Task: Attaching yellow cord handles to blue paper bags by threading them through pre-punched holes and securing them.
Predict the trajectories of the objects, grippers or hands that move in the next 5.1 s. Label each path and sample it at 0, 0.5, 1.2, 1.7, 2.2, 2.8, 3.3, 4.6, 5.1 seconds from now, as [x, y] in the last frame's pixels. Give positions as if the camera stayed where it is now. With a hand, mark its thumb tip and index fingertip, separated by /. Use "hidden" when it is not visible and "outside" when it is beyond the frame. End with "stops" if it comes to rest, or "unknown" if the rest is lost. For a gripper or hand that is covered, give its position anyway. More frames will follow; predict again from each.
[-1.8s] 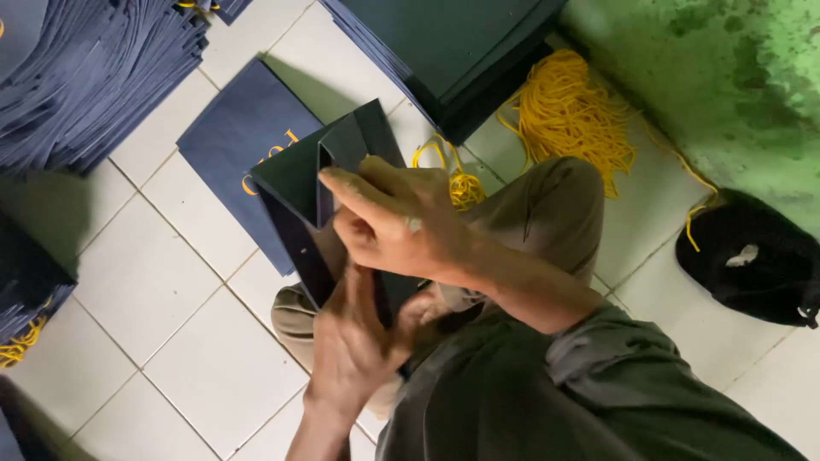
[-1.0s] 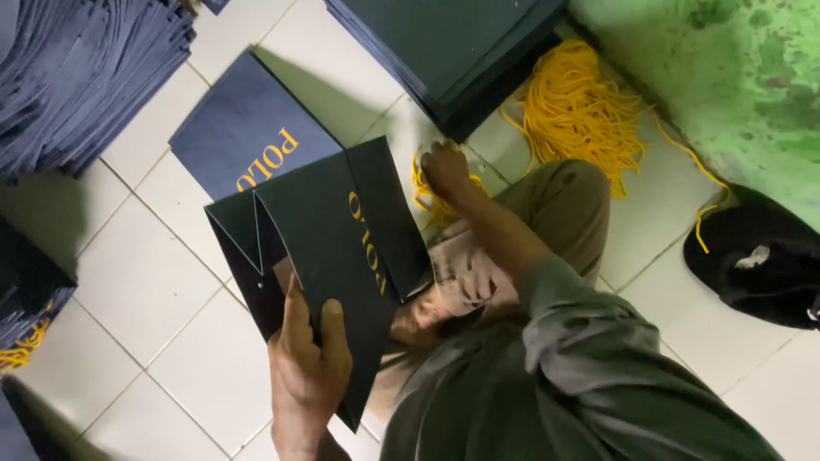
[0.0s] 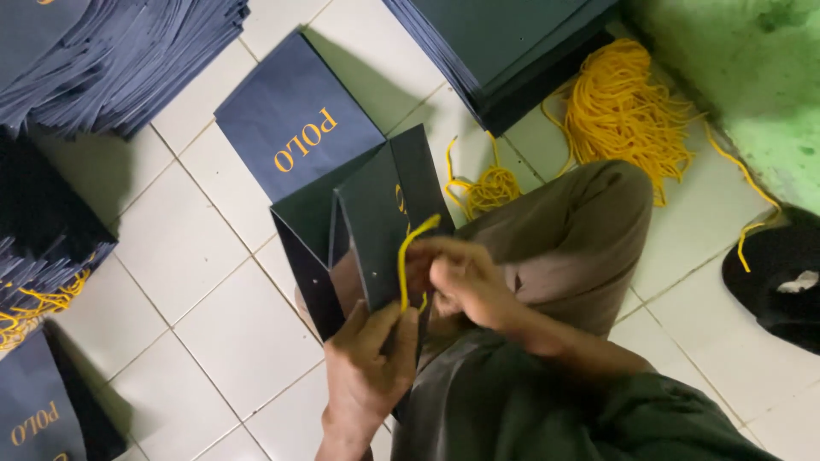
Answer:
navy POLO paper bag: [365, 243] [371, 249] [373, 244] [379, 248] [380, 254] [384, 258] [388, 263] [405, 265] [401, 255]
yellow handle cord: [405, 254] [423, 254] [403, 285] [405, 294] [462, 240] [447, 292] [450, 293] [476, 231] [461, 249]
left hand: [411, 313]/[409, 310] [425, 322]/[416, 296] [385, 308]/[391, 297] [404, 319]/[399, 289] [415, 329]/[410, 288] [431, 342]/[421, 300] [415, 330]/[423, 294] [434, 295]/[438, 295] [418, 306]/[424, 295]
right hand: [434, 268]/[405, 254] [441, 210]/[423, 192] [406, 287]/[402, 276] [408, 289]/[406, 285] [431, 300]/[418, 293] [426, 297]/[433, 301] [437, 283]/[438, 303] [456, 286]/[438, 285] [449, 310]/[430, 296]

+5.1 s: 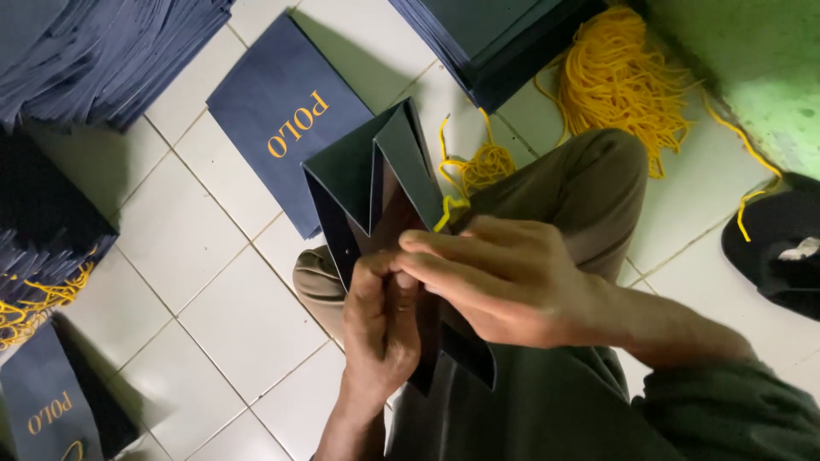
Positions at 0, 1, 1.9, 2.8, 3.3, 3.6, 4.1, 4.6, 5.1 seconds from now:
navy POLO paper bag: [384, 224] [387, 216] [392, 219] [384, 226] [386, 242] [391, 230] [391, 244] [392, 240] [403, 231]
yellow handle cord: [445, 215] [385, 229] [394, 226] [398, 253] [395, 250] [404, 257] [416, 264] [401, 259] [402, 262]
left hand: [405, 276]/[410, 265] [383, 248]/[393, 240] [385, 233]/[391, 228] [396, 249]/[399, 254] [370, 249]/[377, 254] [429, 277]/[402, 230] [400, 267]/[399, 269] [396, 263]/[396, 253] [400, 265]/[403, 264]
right hand: [432, 275]/[413, 261] [409, 228]/[383, 236] [403, 222]/[384, 217] [393, 251]/[402, 251] [408, 251]/[413, 255] [409, 251]/[416, 253] [419, 264]/[450, 272] [404, 258]/[399, 257] [398, 270]/[400, 258]

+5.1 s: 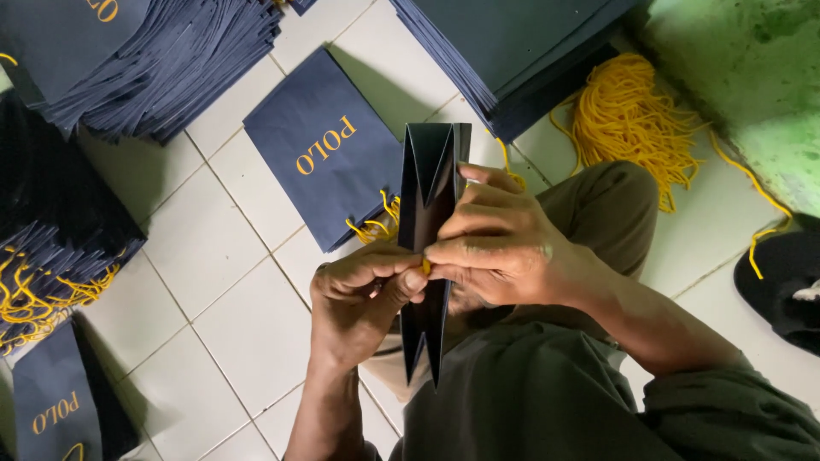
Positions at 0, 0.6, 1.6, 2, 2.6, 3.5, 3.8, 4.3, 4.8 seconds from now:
navy POLO paper bag: [429, 237] [428, 241] [438, 238] [430, 243] [405, 212] [380, 193] [375, 198] stops
yellow handle cord: [427, 265] [434, 277] [416, 275] [481, 195] [406, 221] [491, 183] [441, 200] [415, 185] [415, 187]
left hand: [424, 269]/[427, 269] [428, 278]/[435, 283] [394, 286]/[406, 275] [431, 270]/[410, 291] [424, 272]/[409, 250] [347, 267]/[348, 243] [359, 268]/[352, 230] [376, 280]/[387, 264] [396, 285]/[401, 277]
right hand: [423, 271]/[426, 261] [428, 279]/[427, 270] [446, 254]/[427, 264] [447, 266]/[437, 261] [443, 244]/[440, 235] [648, 203]/[639, 187] [561, 272]/[539, 258] [416, 268]/[412, 270] [403, 264]/[410, 265]

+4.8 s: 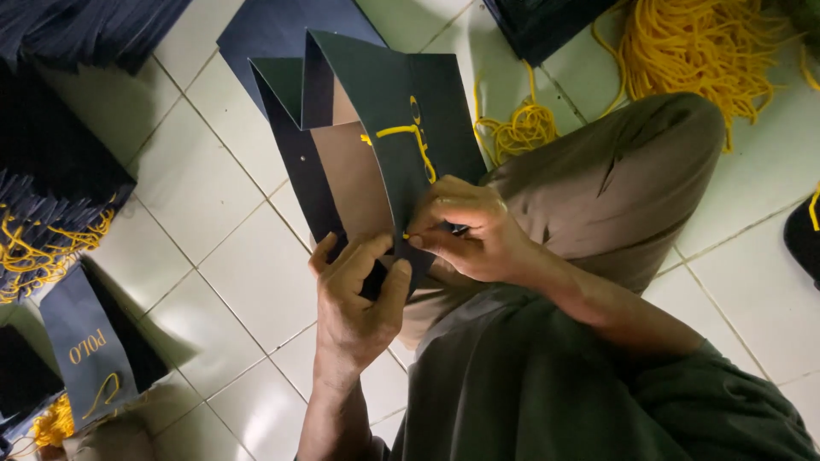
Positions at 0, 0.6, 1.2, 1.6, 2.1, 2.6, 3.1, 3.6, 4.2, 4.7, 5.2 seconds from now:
navy POLO paper bag: [372, 160] [381, 157] [386, 166] [384, 175] [384, 174] [389, 179] [403, 180] [394, 177] [376, 153] [381, 168] [367, 164]
yellow handle cord: [420, 143] [436, 147] [441, 145] [435, 148] [437, 142] [430, 147] [451, 141] [440, 140] [433, 116] [420, 124] [420, 132]
left hand: [398, 262]/[405, 254] [417, 268]/[416, 245] [428, 271]/[424, 245] [433, 268]/[439, 242] [424, 239]/[438, 244] [427, 234]/[431, 244] [397, 262]/[402, 279] [367, 232]/[369, 241] [408, 231]/[408, 236] [390, 226]/[390, 220] [381, 226]/[385, 228]
right hand: [405, 241]/[414, 241] [416, 235]/[425, 238] [437, 232]/[426, 234] [433, 229]/[423, 228] [451, 225]/[429, 229] [459, 222]/[456, 200] [451, 233]/[416, 213] [430, 226]/[432, 242] [423, 214]/[406, 219] [408, 236]/[401, 237] [403, 225]/[384, 228]

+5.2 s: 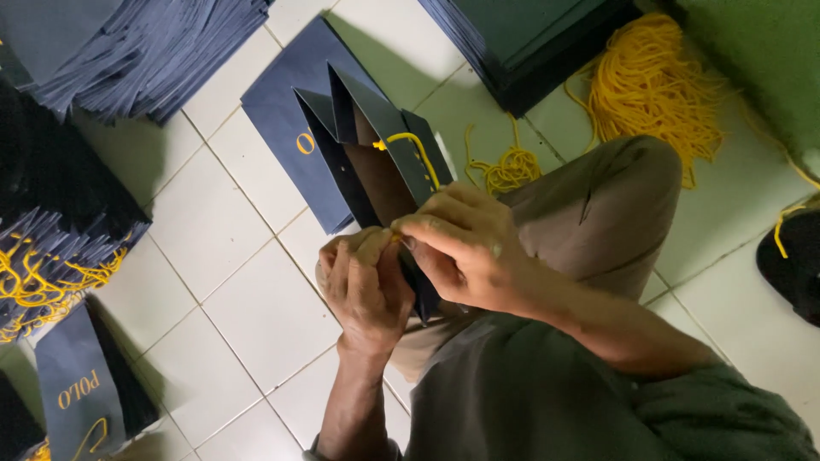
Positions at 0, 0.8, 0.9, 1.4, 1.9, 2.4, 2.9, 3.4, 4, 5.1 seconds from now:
navy POLO paper bag: [378, 179] [380, 192] [384, 193] [391, 200] [396, 187] [387, 206] [395, 196] [401, 182] [380, 173] [403, 157]
yellow handle cord: [422, 154] [416, 160] [422, 160] [429, 161] [429, 156] [428, 167] [438, 163] [436, 155] [411, 170] [507, 122]
left hand: [388, 235]/[392, 236] [414, 248]/[413, 249] [415, 253]/[412, 246] [389, 256]/[389, 255] [428, 257]/[418, 244] [417, 273]/[403, 279] [425, 272]/[409, 276] [422, 274]/[416, 252] [415, 263]/[417, 263] [338, 218]/[376, 187]
right hand: [408, 228]/[392, 231] [407, 249]/[406, 242] [407, 245]/[400, 243] [418, 243]/[407, 238] [423, 247]/[423, 243] [430, 264]/[455, 262] [430, 257]/[456, 263] [432, 241]/[445, 239] [449, 224]/[420, 201] [541, 126]/[531, 143]

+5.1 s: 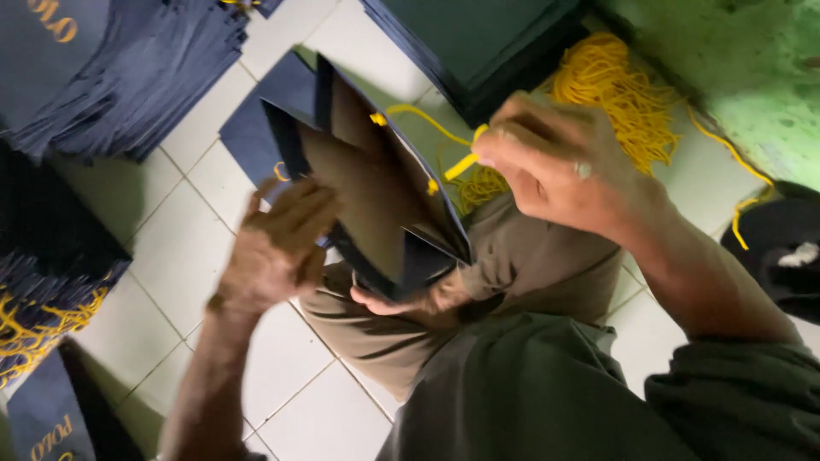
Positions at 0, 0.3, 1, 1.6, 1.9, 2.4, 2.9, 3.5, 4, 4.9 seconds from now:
navy POLO paper bag: [365, 179] [326, 171] [293, 230] [334, 225] [346, 224] [344, 251] [346, 251] [348, 252] [357, 258] [372, 257]
yellow handle cord: [455, 141] [449, 89] [228, 324] [253, 237] [272, 244] [277, 293] [288, 300] [299, 301] [310, 307] [340, 307]
yellow handle cord: hidden hidden [453, 187] [469, 139] [510, 145] [381, 301] [374, 303] [412, 238] [429, 284] [433, 239]
left hand: [310, 241]/[344, 209] [255, 209]/[287, 189] [277, 319]/[263, 334] [324, 268]/[314, 300] [354, 273]/[354, 276] [363, 316]/[362, 302] [387, 327]/[376, 298] [394, 339]/[382, 296] [416, 349]/[392, 299] [422, 326]/[418, 302]
right hand: [486, 143]/[479, 159] [508, 73]/[512, 69] [435, 153]/[452, 153] [469, 122]/[470, 126] [514, 127]/[525, 113] [382, 299]/[377, 295] [377, 300]/[377, 297] [393, 290]/[385, 303] [405, 293]/[406, 299] [431, 284]/[425, 301]

